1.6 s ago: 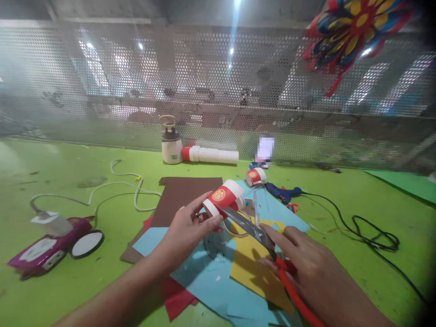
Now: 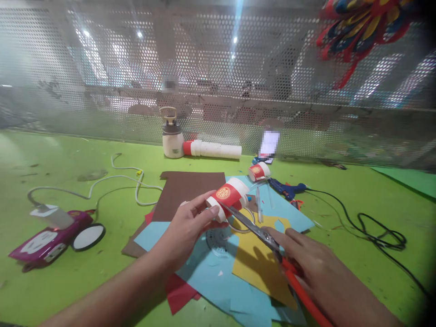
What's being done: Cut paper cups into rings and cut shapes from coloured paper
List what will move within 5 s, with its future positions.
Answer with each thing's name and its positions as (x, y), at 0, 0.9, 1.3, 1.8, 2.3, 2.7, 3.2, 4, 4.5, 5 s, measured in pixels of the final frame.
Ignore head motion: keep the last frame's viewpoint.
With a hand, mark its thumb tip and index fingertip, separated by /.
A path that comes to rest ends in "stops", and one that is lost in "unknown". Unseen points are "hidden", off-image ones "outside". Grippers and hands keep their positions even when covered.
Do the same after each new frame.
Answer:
left hand: (223, 205)/(227, 191) (221, 205)/(215, 185) (218, 203)/(214, 184) (215, 198)/(221, 188) (219, 200)/(220, 189) (221, 203)/(222, 192) (220, 203)/(220, 191) (213, 197)/(217, 188) (214, 199)/(223, 192) (214, 198)/(218, 186)
right hand: (286, 254)/(265, 235) (280, 260)/(259, 239) (281, 259)/(259, 243) (274, 258)/(253, 238) (274, 258)/(253, 247) (271, 262)/(249, 239) (270, 263)/(250, 241) (274, 261)/(253, 242) stops

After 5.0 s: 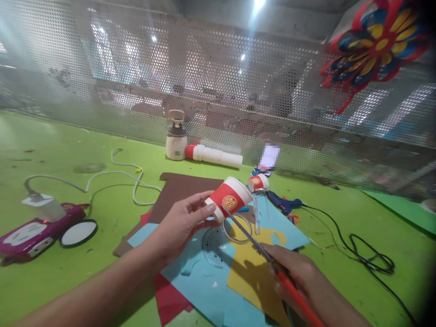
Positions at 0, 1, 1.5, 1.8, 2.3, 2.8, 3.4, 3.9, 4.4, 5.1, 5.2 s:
left hand: (218, 204)/(222, 193) (222, 206)/(225, 196) (221, 207)/(226, 200) (221, 207)/(222, 195) (225, 211)/(224, 199) (225, 212)/(225, 198) (219, 203)/(224, 195) (225, 210)/(222, 197) (224, 211)/(221, 198) (224, 212)/(226, 203) (223, 212)/(226, 202)
right hand: (274, 277)/(249, 251) (273, 274)/(254, 248) (274, 270)/(255, 252) (270, 277)/(251, 261) (269, 272)/(250, 252) (272, 274)/(250, 251) (271, 270)/(252, 256) (264, 275)/(251, 265) (275, 280)/(252, 253) (269, 271)/(251, 257) (269, 269)/(250, 254)

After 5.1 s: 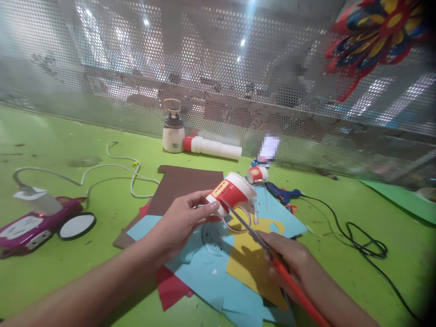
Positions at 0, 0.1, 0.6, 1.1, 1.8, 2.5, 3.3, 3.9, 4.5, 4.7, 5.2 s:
right hand: (267, 258)/(250, 246) (268, 256)/(249, 243) (275, 254)/(254, 228) (277, 254)/(255, 230) (268, 256)/(252, 235) (273, 252)/(252, 233) (270, 252)/(252, 234) (268, 253)/(250, 236) (268, 254)/(251, 241) stops

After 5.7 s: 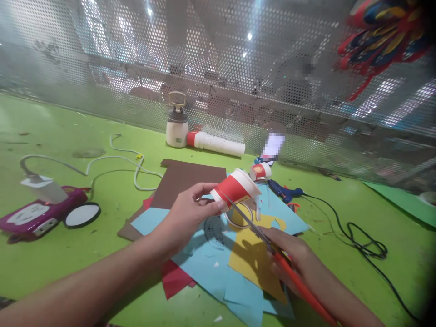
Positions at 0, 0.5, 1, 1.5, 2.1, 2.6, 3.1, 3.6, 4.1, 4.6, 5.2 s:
left hand: (229, 202)/(221, 188) (230, 203)/(222, 189) (223, 192)/(227, 190) (225, 196)/(223, 190) (220, 190)/(218, 186) (224, 194)/(222, 188) (224, 195)/(222, 187) (227, 199)/(222, 186) (226, 198)/(222, 186) (230, 204)/(223, 187) (231, 202)/(221, 187)

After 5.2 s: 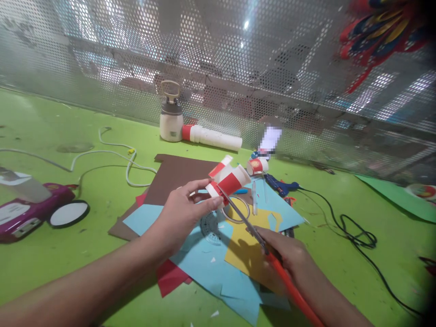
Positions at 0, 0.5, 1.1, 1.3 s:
red and white paper cup: (227, 182) (221, 182) (219, 183) (218, 184)
right hand: (263, 254)/(243, 233) (263, 250)/(247, 241) (266, 253)/(249, 249) (265, 253)/(250, 251)

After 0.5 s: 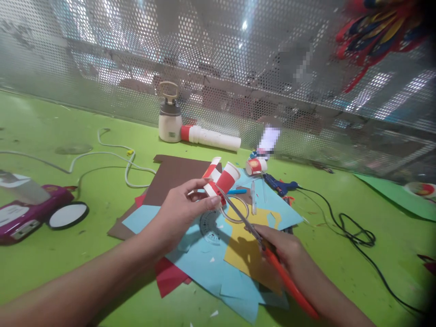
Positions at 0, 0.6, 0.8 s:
right hand: (262, 249)/(246, 241) (265, 252)/(249, 248) (264, 252)/(249, 250)

